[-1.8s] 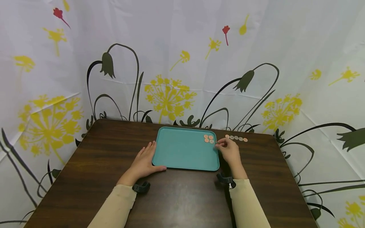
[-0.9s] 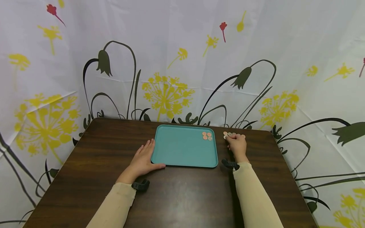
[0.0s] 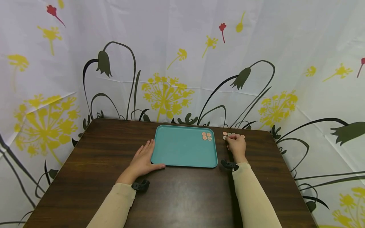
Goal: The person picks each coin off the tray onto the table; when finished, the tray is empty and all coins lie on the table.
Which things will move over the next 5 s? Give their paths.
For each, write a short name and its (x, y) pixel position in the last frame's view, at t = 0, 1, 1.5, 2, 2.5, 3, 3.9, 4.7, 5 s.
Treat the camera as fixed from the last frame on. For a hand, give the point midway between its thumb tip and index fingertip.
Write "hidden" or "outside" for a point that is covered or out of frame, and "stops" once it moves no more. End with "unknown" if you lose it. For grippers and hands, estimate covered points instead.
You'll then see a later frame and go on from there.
coin: (204, 137) (204, 137) (203, 143) (203, 145) (204, 146) (229, 137) stops
right hand: (219, 137) (200, 139) (196, 142) (195, 143) (198, 143) (220, 137) (223, 138) stops

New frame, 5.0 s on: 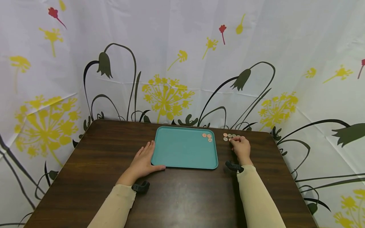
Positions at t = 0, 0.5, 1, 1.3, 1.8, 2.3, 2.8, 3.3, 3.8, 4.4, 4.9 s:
coin: (204, 135) (204, 135) (204, 135) (204, 135) (202, 142) (203, 145) (223, 140) (238, 140) (236, 141) stops
right hand: (223, 139) (223, 139) (204, 133) (197, 135) (194, 141) (196, 143) (215, 139) (231, 140) stops

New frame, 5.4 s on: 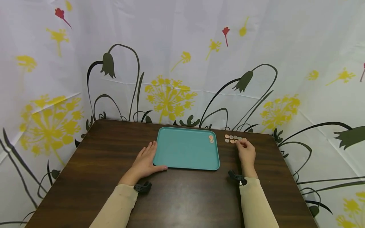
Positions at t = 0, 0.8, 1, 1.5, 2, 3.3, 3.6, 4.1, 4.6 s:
coin: (211, 137) (210, 137) (206, 139) (206, 143) (208, 146) (241, 142) stops
right hand: (227, 140) (200, 138) (198, 139) (198, 142) (201, 144) (235, 141) stops

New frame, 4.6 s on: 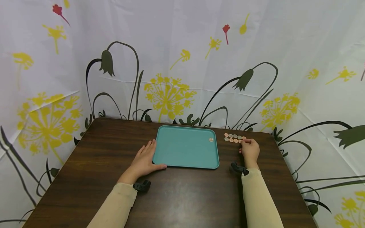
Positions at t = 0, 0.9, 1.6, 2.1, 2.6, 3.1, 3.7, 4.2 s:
coin: (211, 139) (211, 139) (211, 143) (210, 145) (222, 141) (250, 140) (246, 142) hidden
right hand: (235, 140) (207, 137) (203, 141) (203, 144) (215, 140) (242, 140) (239, 143) unknown

